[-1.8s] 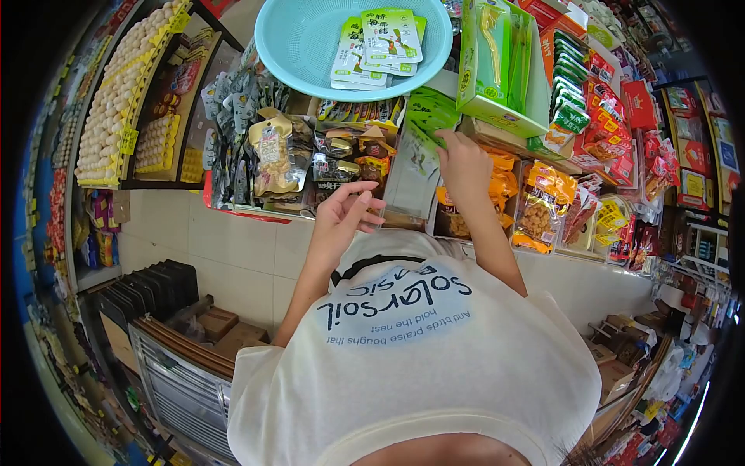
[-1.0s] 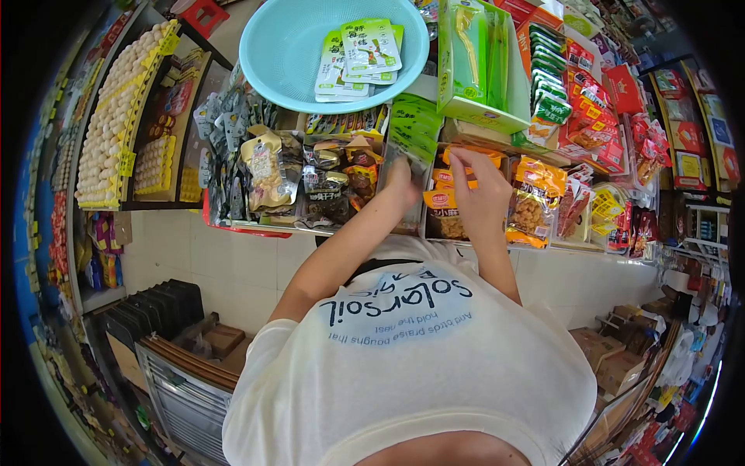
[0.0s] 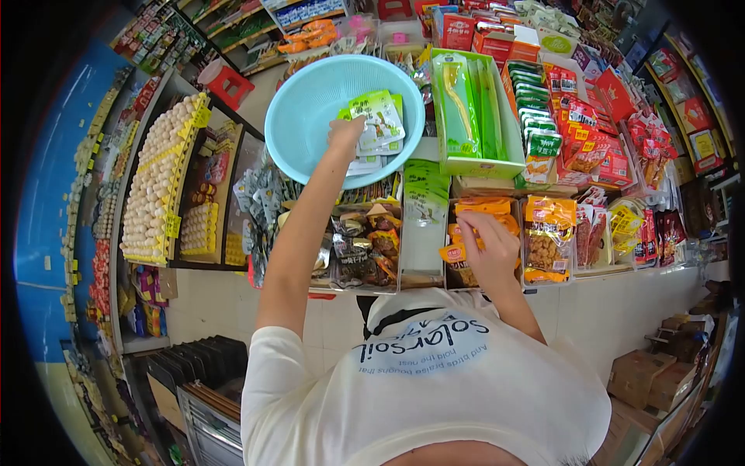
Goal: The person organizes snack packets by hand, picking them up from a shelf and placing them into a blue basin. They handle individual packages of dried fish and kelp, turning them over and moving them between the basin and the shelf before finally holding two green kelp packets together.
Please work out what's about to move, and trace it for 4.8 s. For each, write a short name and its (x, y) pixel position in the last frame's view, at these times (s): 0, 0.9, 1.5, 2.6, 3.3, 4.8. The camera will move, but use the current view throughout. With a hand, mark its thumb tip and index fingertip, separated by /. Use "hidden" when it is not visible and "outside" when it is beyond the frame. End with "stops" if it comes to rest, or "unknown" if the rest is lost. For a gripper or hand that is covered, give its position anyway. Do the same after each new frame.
bunch of green and white kelp packets: (376, 121) (434, 204) (436, 229) (416, 231) (437, 194) (425, 210)
left hand: (359, 117)/(342, 123) (420, 204)/(411, 191) (419, 256)/(420, 233) (412, 256)/(402, 226) (352, 237)/(349, 225) (435, 215)/(442, 215)
right hand: (465, 223)/(466, 216) (472, 216)/(474, 200) (458, 216)/(461, 203) (438, 215)/(453, 191) (448, 198)/(457, 184) (453, 215)/(452, 208)

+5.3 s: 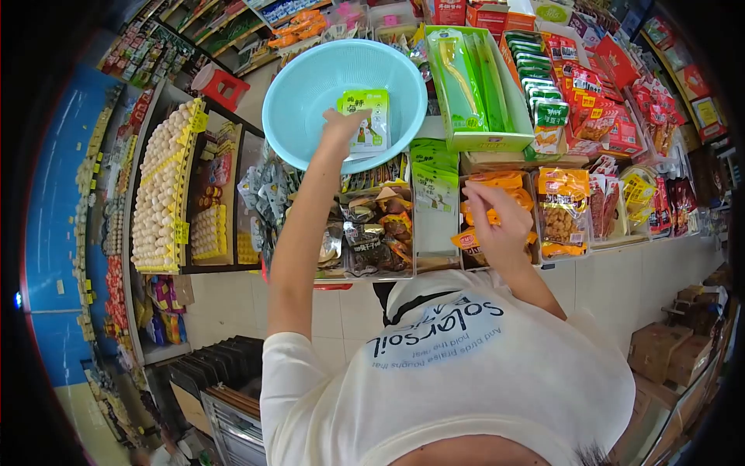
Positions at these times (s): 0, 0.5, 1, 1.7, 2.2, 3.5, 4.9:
bunch of green and white kelp packets: (367, 120) (375, 113) (385, 93) (437, 181) stops
left hand: (361, 109)/(328, 111) (374, 107)/(361, 112) (392, 107)/(387, 98) (377, 189)/(400, 184) (381, 189)/(405, 185) (373, 206)/(375, 190) (435, 190)/(444, 184)
right hand: (473, 193)/(474, 186) (474, 195)/(474, 187) (485, 194)/(485, 183) (505, 165)/(499, 164) (491, 176)/(486, 171) (441, 183)/(447, 172) (452, 186)/(449, 175)

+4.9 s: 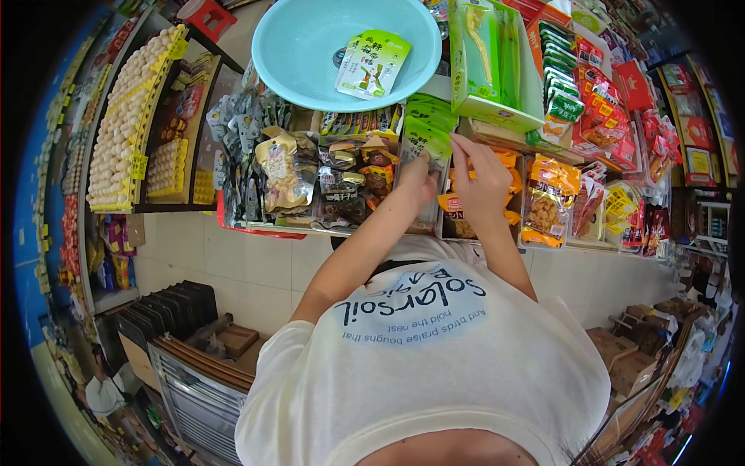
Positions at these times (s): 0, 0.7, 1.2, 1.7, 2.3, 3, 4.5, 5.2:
bunch of green and white kelp packets: (424, 146) (438, 149) (438, 149) (438, 149) hidden hidden hidden hidden
bunch of green and white kelp packets: (372, 64) (372, 62) (372, 64) (376, 49) (426, 155) (436, 153) (425, 166) (423, 164)
left hand: (422, 150)/(432, 146) (377, 68)/(332, 39) (375, 75)/(342, 56) (376, 61)/(354, 49) (425, 172)/(418, 146) (406, 156)/(409, 146) (416, 178)/(422, 179) (439, 172)/(451, 175)
right hand: (456, 149)/(457, 137) (473, 169)/(478, 160) (474, 175)/(478, 165) (462, 184)/(464, 171) (454, 154)/(456, 135) (475, 155)/(474, 142) (436, 155)/(433, 144) (463, 156)/(463, 145)

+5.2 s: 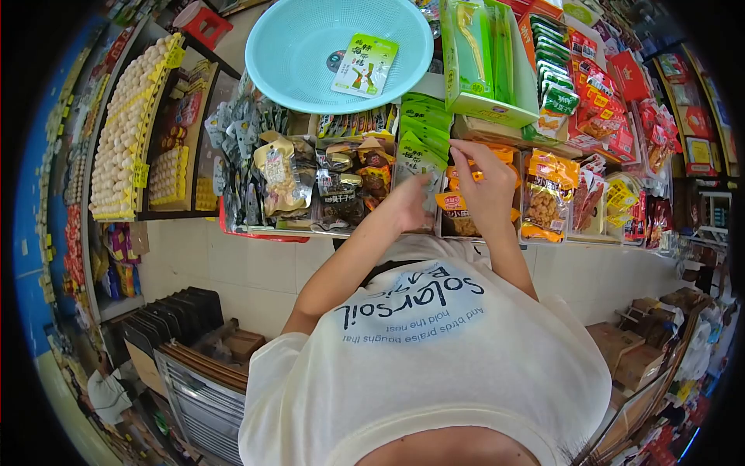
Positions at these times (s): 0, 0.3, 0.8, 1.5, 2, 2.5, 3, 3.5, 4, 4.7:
green and white kelp packet: (364, 65) (364, 65) (368, 66) (383, 45) (431, 165) (457, 145) (423, 162) (421, 164) (417, 172) (417, 172)
left hand: (435, 171)/(448, 173) (404, 73)/(389, 56) (374, 85)/(339, 57) (359, 46)/(346, 53) (403, 157)/(388, 160) (358, 157)/(345, 138) (366, 172)/(361, 162) (328, 197)/(326, 189) (356, 207)/(352, 197) (335, 233)/(332, 230)
right hand: (457, 153)/(457, 142) (472, 146)/(473, 135) (488, 160)/(489, 149) (471, 163)/(471, 153) (461, 146)/(458, 126) (477, 146)/(479, 135) (439, 155)/(442, 145) (444, 158)/(437, 153) (434, 170)/(432, 163) (419, 186)/(425, 164)

